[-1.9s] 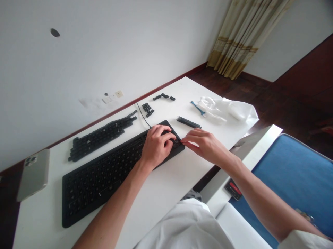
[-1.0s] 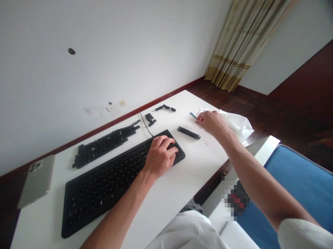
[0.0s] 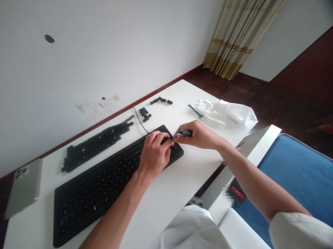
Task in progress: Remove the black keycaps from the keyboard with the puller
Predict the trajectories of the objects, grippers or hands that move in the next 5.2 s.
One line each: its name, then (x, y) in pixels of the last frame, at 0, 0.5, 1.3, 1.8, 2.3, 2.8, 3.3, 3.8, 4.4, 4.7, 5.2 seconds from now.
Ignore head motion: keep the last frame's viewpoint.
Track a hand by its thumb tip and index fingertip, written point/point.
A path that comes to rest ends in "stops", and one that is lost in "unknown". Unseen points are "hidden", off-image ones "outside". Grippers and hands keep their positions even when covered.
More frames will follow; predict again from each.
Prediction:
black keycap puller: (185, 133) (186, 153) (203, 121) (189, 136) (178, 146) (187, 126) (179, 121) (174, 127) (185, 122) (205, 114) (189, 127)
left hand: (166, 145)/(174, 145) (167, 146)/(175, 146) (165, 145)/(174, 145) (166, 146)/(173, 147) (165, 145)/(173, 144) (164, 145)/(173, 147) (159, 144)/(168, 140) (159, 144)/(166, 135) (159, 145)/(168, 140) stops
right hand: (175, 140)/(178, 140) (185, 153)/(177, 153) (192, 115)/(197, 130) (172, 137)/(186, 146) (161, 151)/(174, 157) (173, 122)/(184, 133) (164, 115)/(178, 127) (159, 122)/(172, 134) (166, 116)/(180, 127) (190, 103)/(199, 119) (174, 120)/(183, 134)

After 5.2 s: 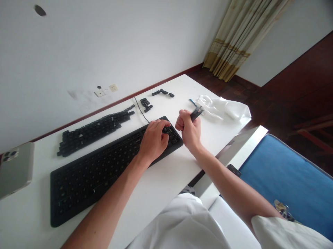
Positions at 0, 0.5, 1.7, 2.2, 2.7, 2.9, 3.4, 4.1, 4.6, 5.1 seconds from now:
black keycap puller: (193, 116) (185, 117) (192, 112) (200, 117) (187, 117) (183, 119) (181, 115) (201, 90) (181, 102) (177, 102)
left hand: (162, 134)/(171, 128) (162, 134)/(171, 129) (165, 135)/(173, 135) (166, 135)/(174, 136) (162, 134)/(170, 129) (162, 135)/(169, 131) (162, 135)/(170, 129) (154, 125)/(157, 118) (165, 133)/(163, 128) (165, 134)/(164, 130)
right hand: (180, 109)/(186, 124) (172, 112)/(179, 126) (180, 105)/(191, 117) (184, 109)/(194, 123) (172, 113)/(182, 126) (168, 114)/(179, 127) (167, 113)/(178, 125) (186, 82)/(194, 97) (167, 97)/(178, 109) (163, 100)/(175, 111)

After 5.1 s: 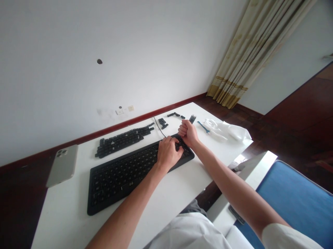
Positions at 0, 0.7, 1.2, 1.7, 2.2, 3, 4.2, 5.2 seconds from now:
black keycap puller: (190, 122) (185, 125) (185, 129) (190, 138) (186, 137) (180, 136) (176, 115) (197, 124)
black keycap: hidden hidden hidden (175, 144) (175, 144) (168, 135) hidden hidden
left hand: (179, 146)/(179, 143) (172, 146)/(175, 142) (178, 146)/(177, 144) (178, 143)/(179, 145) (180, 142)/(180, 143) (171, 132)/(172, 133) (170, 139)/(172, 135) (181, 147)/(179, 142)
right hand: (181, 120)/(189, 128) (174, 127)/(183, 132) (175, 130)/(183, 136) (178, 132)/(184, 143) unknown

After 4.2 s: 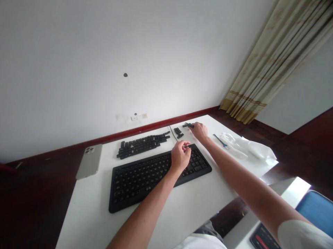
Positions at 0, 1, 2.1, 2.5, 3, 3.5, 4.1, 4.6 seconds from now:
black keycap puller: (192, 126) (216, 137) (208, 139) (207, 142) (211, 146) (217, 153) (216, 157) (222, 163)
left hand: (187, 149)/(190, 144) (198, 158)/(196, 153) (203, 169)/(200, 158) (203, 168)/(198, 157) (197, 163)/(198, 159) (197, 161)/(198, 158) (199, 157)/(199, 159) (200, 156)/(201, 156)
right hand: (191, 127)/(190, 128) (206, 133)/(213, 142) (198, 137)/(207, 146) (196, 143)/(204, 150) (201, 144)/(204, 152) (203, 149)/(206, 159) (203, 150)/(206, 161) (210, 151)/(212, 161)

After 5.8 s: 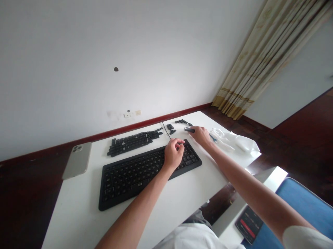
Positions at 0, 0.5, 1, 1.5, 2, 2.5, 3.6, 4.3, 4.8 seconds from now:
black keycap puller: (191, 130) (186, 123) (201, 120) (211, 138) (206, 139) (200, 138) (207, 153) (210, 158) (200, 148)
black keycap: hidden hidden hidden hidden hidden hidden (188, 156) (188, 155) (189, 146)
left hand: (181, 145)/(184, 144) (179, 146)/(181, 142) (181, 146)/(183, 143) (195, 164)/(189, 154) (196, 164)/(191, 156) (196, 163)/(191, 156) (191, 156)/(194, 156) (192, 156)/(194, 157) (190, 147)/(189, 146)
right hand: (191, 132)/(190, 131) (186, 124)/(186, 124) (192, 117)/(193, 123) (201, 135)/(206, 144) (196, 135)/(201, 144) (191, 135)/(198, 145) (195, 146)/(200, 158) (198, 150)/(201, 161) (192, 143)/(194, 145)

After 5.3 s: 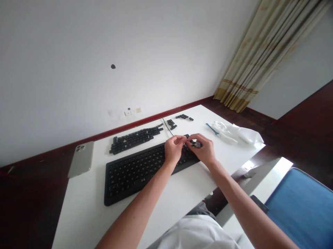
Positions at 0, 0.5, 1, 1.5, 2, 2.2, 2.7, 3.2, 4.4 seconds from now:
black keycap puller: (196, 145) (195, 127) (188, 119) (207, 116) (214, 136) (211, 136) (206, 135) (205, 142) hidden
left hand: (186, 138)/(186, 138) (190, 150)/(193, 143) (190, 150)/(193, 143) (199, 157)/(193, 146) (200, 159)/(196, 154) (199, 157)/(196, 154) (198, 156)/(195, 154) (196, 156)/(194, 150) (198, 154)/(197, 156)
right hand: (188, 143)/(188, 141) (194, 129)/(193, 128) (190, 121)/(188, 120) (198, 114)/(200, 121) (202, 130)/(208, 141) (200, 130)/(206, 142) (195, 132)/(202, 144) (193, 141)/(200, 150) unknown

